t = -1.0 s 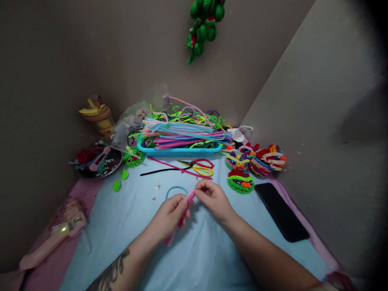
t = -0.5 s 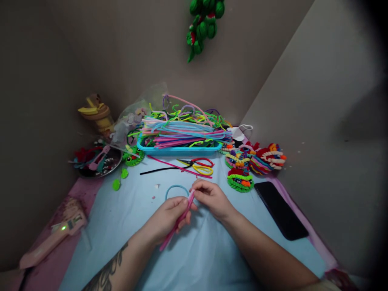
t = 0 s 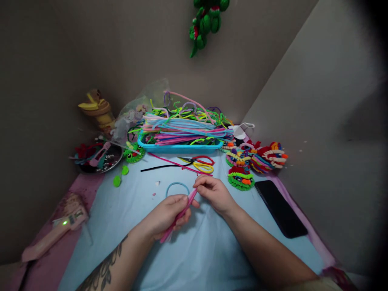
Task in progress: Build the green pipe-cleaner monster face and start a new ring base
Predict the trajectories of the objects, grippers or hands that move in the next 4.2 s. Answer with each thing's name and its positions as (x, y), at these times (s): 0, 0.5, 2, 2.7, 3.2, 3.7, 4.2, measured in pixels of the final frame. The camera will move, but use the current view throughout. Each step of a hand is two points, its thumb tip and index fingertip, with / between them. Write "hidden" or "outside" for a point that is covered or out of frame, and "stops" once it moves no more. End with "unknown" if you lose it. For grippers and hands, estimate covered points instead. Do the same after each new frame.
bunch of pink pipe cleaners: (180, 215) (195, 184) (180, 217) (164, 197) (160, 195) (167, 195) (170, 195)
red and yellow scissors: (200, 163) (200, 163) (200, 163) (198, 164) (206, 177) (193, 203) (195, 202)
left hand: (190, 196)/(198, 206) (184, 188)/(186, 190) (195, 200)/(197, 209) (169, 179)/(173, 188) (163, 177)/(169, 184) (171, 179)/(176, 187) (174, 180)/(179, 190)
right hand: (195, 188)/(195, 188) (214, 172)/(214, 172) (193, 189)/(193, 193) (200, 167)/(199, 161) (206, 181)/(211, 180) (209, 196)/(188, 222) (213, 196)/(188, 225)

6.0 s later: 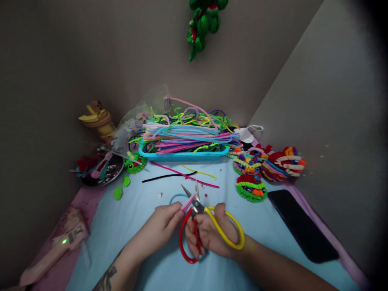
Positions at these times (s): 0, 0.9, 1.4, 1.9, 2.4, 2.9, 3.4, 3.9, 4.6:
bunch of pink pipe cleaners: (180, 213) (164, 207) (164, 203) (171, 201) (185, 197) (192, 203) (191, 203) (180, 204) (189, 211)
red and yellow scissors: (204, 220) (211, 191) (210, 172) stops
left hand: (185, 211)/(181, 226) (167, 192)/(175, 192) (167, 195)/(173, 187) (175, 196)/(180, 188) (189, 194)/(187, 191) (194, 198)/(195, 198) (197, 201)/(192, 206) (187, 194)/(184, 200) (183, 190)/(186, 198)
right hand: (223, 198)/(194, 232) (209, 195)/(214, 194) (218, 170)/(216, 173) (259, 204)/(253, 208) (184, 204)/(189, 197) (191, 204)/(197, 205) (191, 206)/(197, 209) (206, 188)/(211, 180) (200, 192)/(203, 194)

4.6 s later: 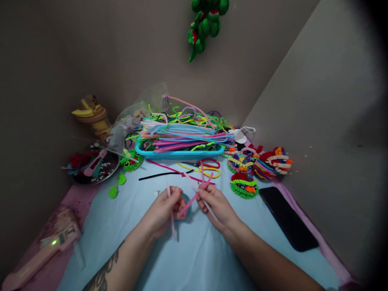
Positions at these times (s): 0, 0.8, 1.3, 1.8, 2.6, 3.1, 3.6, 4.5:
bunch of pink pipe cleaners: (187, 207) (188, 204) (187, 211) (193, 203) (189, 202) (191, 205) (189, 205) (182, 196)
left hand: (182, 186)/(184, 195) (181, 196)/(184, 200) (184, 199)/(186, 201) (189, 198)/(186, 194) (192, 198)/(186, 201) (196, 202)/(189, 200) (196, 202)/(185, 201) (185, 192)/(175, 192)
right hand: (198, 189)/(200, 191) (190, 200)/(193, 199) (185, 214)/(187, 210) (192, 198)/(194, 200) (189, 201)/(194, 199) (193, 197)/(197, 202) (197, 192)/(197, 195) (186, 211)/(189, 197)

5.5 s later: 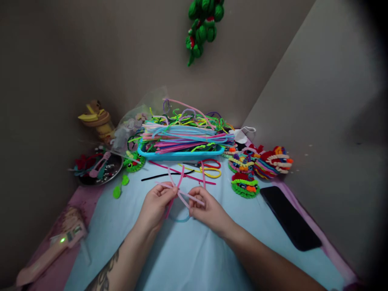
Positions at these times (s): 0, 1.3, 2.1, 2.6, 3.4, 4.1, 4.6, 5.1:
bunch of pink pipe cleaners: (177, 191) (195, 216) (186, 199) stops
left hand: (179, 188)/(174, 186) (200, 216)/(193, 213) (189, 196)/(183, 194) (190, 197)/(184, 196) (189, 198)/(182, 191) (192, 201)/(187, 199) (190, 198)/(181, 190) (189, 197)/(178, 189)
right hand: (189, 211)/(190, 197) (198, 191)/(196, 192) (187, 200)/(190, 199) (186, 200)/(192, 199) (186, 199)/(191, 200) (190, 198)/(194, 200) (192, 195)/(193, 195) (195, 193)/(196, 193)

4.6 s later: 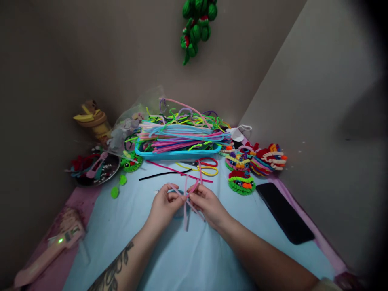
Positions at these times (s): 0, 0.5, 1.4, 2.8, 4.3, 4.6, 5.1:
bunch of pink pipe cleaners: (185, 199) (184, 199) (172, 189) (172, 189) (164, 184) stops
red and yellow scissors: (204, 166) (204, 166) (204, 166) (204, 166) (221, 176) (211, 178) (205, 162)
left hand: (188, 196)/(178, 189) (186, 195)/(176, 188) (174, 185)/(163, 184) (173, 185)/(163, 183) (164, 180)/(157, 179) stops
right hand: (189, 193)/(190, 193) (192, 191)/(193, 191) (186, 199)/(187, 192) (214, 147)/(209, 148) (215, 183)/(218, 181) (206, 167)/(206, 184) (203, 147)/(202, 168)

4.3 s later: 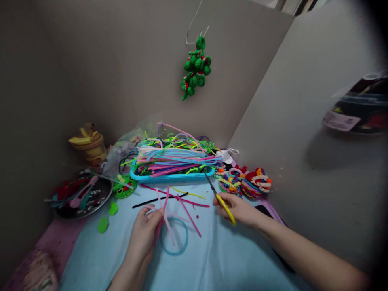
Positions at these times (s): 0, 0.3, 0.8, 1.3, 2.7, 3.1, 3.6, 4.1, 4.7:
bunch of pink pipe cleaners: (164, 213) (161, 212) (161, 212) (161, 212) (161, 212) (170, 215) (173, 217) (170, 215) (170, 215)
red and yellow scissors: (220, 202) (211, 205) (205, 188) (210, 198) (200, 195) stops
short lime green pipe cleaner piece: hidden hidden hidden hidden (179, 189) (170, 215) stops
left hand: (165, 209)/(155, 207) (163, 207)/(152, 207) (163, 208)/(153, 207) (163, 208)/(153, 208) (160, 208)/(151, 207) (168, 216)/(158, 210) (171, 220)/(172, 217) (170, 214)/(168, 211) (172, 214)/(170, 212)
right hand: (215, 210)/(217, 207) (206, 194)/(206, 211) (202, 172)/(201, 194) (202, 202)/(211, 207) (181, 189)/(180, 192) (176, 217)/(172, 218) (176, 219)/(171, 221) (176, 220)/(171, 218) (178, 219)/(172, 221)

